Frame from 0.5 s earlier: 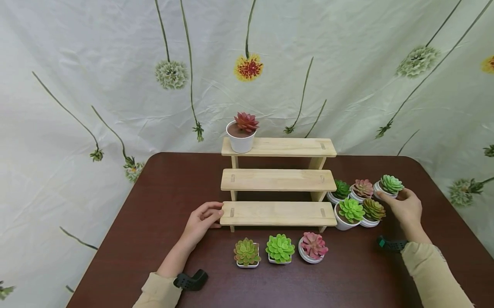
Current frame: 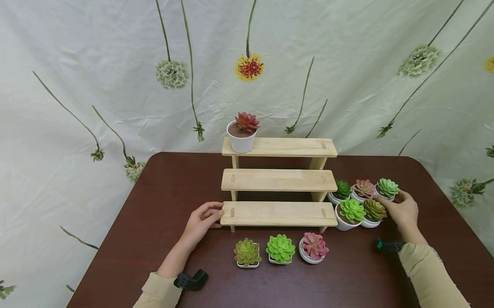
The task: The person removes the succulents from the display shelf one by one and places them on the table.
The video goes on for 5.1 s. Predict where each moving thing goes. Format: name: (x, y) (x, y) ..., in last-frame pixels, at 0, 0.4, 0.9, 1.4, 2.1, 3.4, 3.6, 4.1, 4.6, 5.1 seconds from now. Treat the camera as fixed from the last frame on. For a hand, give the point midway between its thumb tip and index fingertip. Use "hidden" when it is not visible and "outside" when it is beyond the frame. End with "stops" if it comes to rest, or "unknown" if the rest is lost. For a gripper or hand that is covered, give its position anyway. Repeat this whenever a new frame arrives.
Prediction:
right hand: (376, 193) (375, 192) (381, 182) (375, 167) (344, 147) (262, 138) (255, 138) (238, 136) stops

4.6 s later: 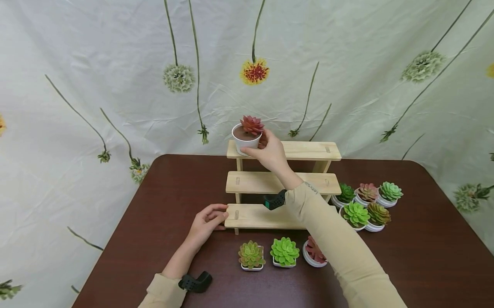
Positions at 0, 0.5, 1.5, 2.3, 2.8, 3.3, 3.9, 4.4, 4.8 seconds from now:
red succulent in wide white pot: (248, 136) (251, 136) (293, 140) (332, 154) (361, 166) (376, 182) (401, 195) (412, 207) (410, 214)
right hand: (239, 138) (242, 138) (282, 143) (321, 156) (349, 168) (367, 185) (389, 199) (399, 207) (398, 214)

